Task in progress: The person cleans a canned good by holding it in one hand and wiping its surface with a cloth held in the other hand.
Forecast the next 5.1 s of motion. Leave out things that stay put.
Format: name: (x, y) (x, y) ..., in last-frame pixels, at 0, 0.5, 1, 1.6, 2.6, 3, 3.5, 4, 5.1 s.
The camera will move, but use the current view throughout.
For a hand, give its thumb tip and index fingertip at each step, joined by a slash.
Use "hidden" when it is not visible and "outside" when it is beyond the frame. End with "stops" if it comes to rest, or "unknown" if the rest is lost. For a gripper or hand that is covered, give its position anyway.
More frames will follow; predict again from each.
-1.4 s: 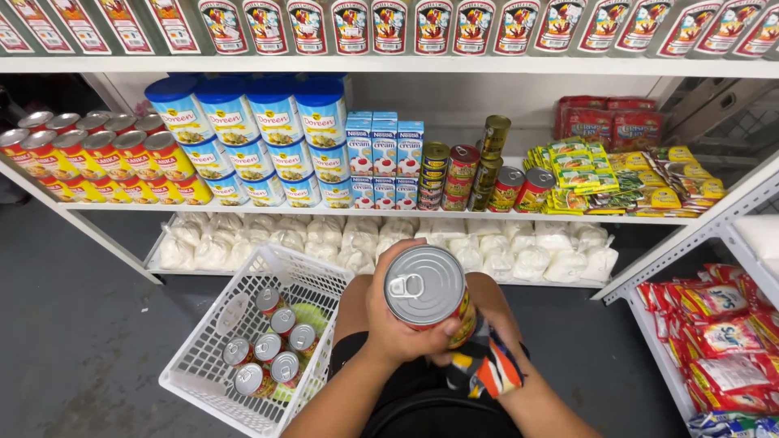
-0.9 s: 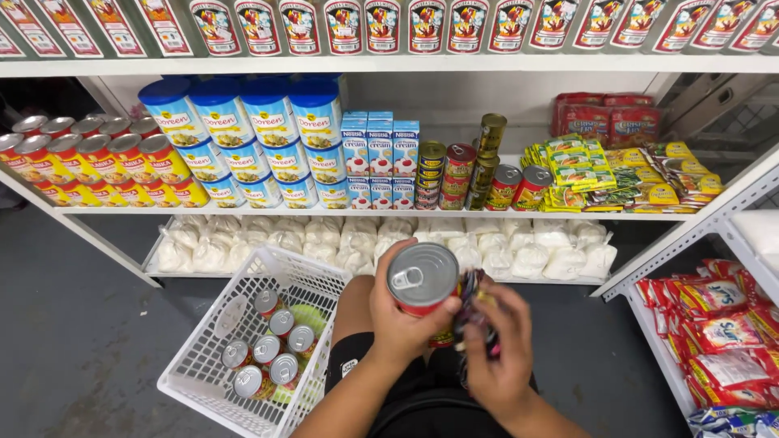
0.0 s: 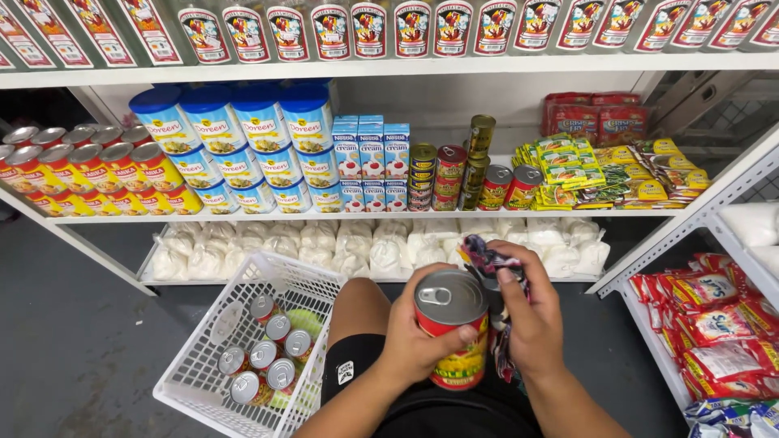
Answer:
red and yellow corn can: (454, 328) (447, 304) (444, 306) (424, 282) (408, 285) (407, 279) (398, 281) (437, 308) (433, 295)
multicolored patterned cloth: (497, 286) (469, 303) (479, 315) (447, 314) (473, 363) (472, 356) (487, 343) (481, 307) (471, 301)
left hand: (470, 334)/(454, 273) (467, 341)/(446, 264) (462, 345)/(445, 267) (441, 276)/(417, 243) (426, 292)/(382, 244) (419, 289)/(374, 241) (419, 295)/(369, 241) (451, 308)/(425, 253) (449, 277)/(428, 249)
right hand: (502, 272)/(492, 253) (477, 324)/(458, 305) (494, 329)/(474, 316) (442, 335)/(443, 316) (470, 280)/(447, 279) (472, 292)/(453, 283) (482, 295)/(455, 295) (487, 288)/(485, 271) (455, 308)/(456, 289)

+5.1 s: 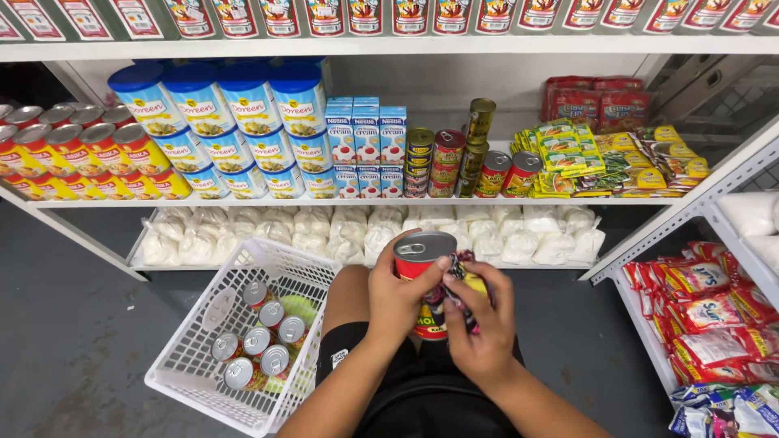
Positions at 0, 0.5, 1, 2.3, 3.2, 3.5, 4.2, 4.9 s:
red and yellow corn can: (427, 283) (426, 289) (423, 278) (442, 290) (419, 279) (418, 278) (402, 264) (408, 273)
multicolored patterned cloth: (466, 290) (464, 300) (452, 281) (481, 278) (453, 361) (473, 336) (460, 350) (462, 309)
left hand: (445, 265)/(423, 237) (431, 270)/(403, 239) (426, 256)/(403, 234) (416, 259)/(428, 235) (452, 299)/(396, 235) (446, 298)/(391, 239) (412, 269)/(364, 230) (439, 276)/(389, 232)
right hand: (450, 297)/(452, 278) (469, 284)/(467, 262) (446, 286)/(449, 259) (480, 252)/(475, 229) (451, 289)/(427, 291) (443, 298)/(420, 304) (443, 299)/(416, 306) (462, 281)/(462, 264)

